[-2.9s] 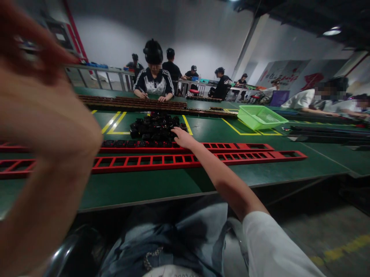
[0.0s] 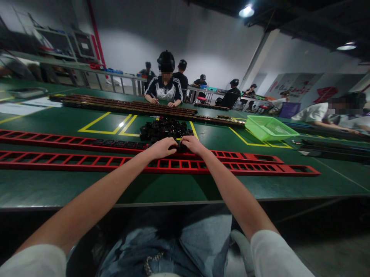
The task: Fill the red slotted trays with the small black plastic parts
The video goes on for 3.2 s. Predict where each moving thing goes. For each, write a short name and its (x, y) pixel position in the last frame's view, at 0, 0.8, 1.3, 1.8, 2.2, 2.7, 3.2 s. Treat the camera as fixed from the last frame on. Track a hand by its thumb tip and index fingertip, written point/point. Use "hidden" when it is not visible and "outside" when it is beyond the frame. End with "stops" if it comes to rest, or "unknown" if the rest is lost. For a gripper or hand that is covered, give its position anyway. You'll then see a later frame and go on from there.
small black plastic part: hidden hidden hidden hidden hidden (189, 134) (193, 141)
left hand: (176, 150)/(178, 149) (176, 150)/(178, 149) (176, 150)/(177, 149) (176, 150)/(178, 148) (179, 153)/(184, 150) stops
right hand: (183, 142)/(180, 145) (182, 143)/(180, 147) (182, 143)/(181, 148) (183, 139)/(183, 142) (190, 136)/(189, 140) (189, 136)/(188, 132) (194, 144)/(192, 141)

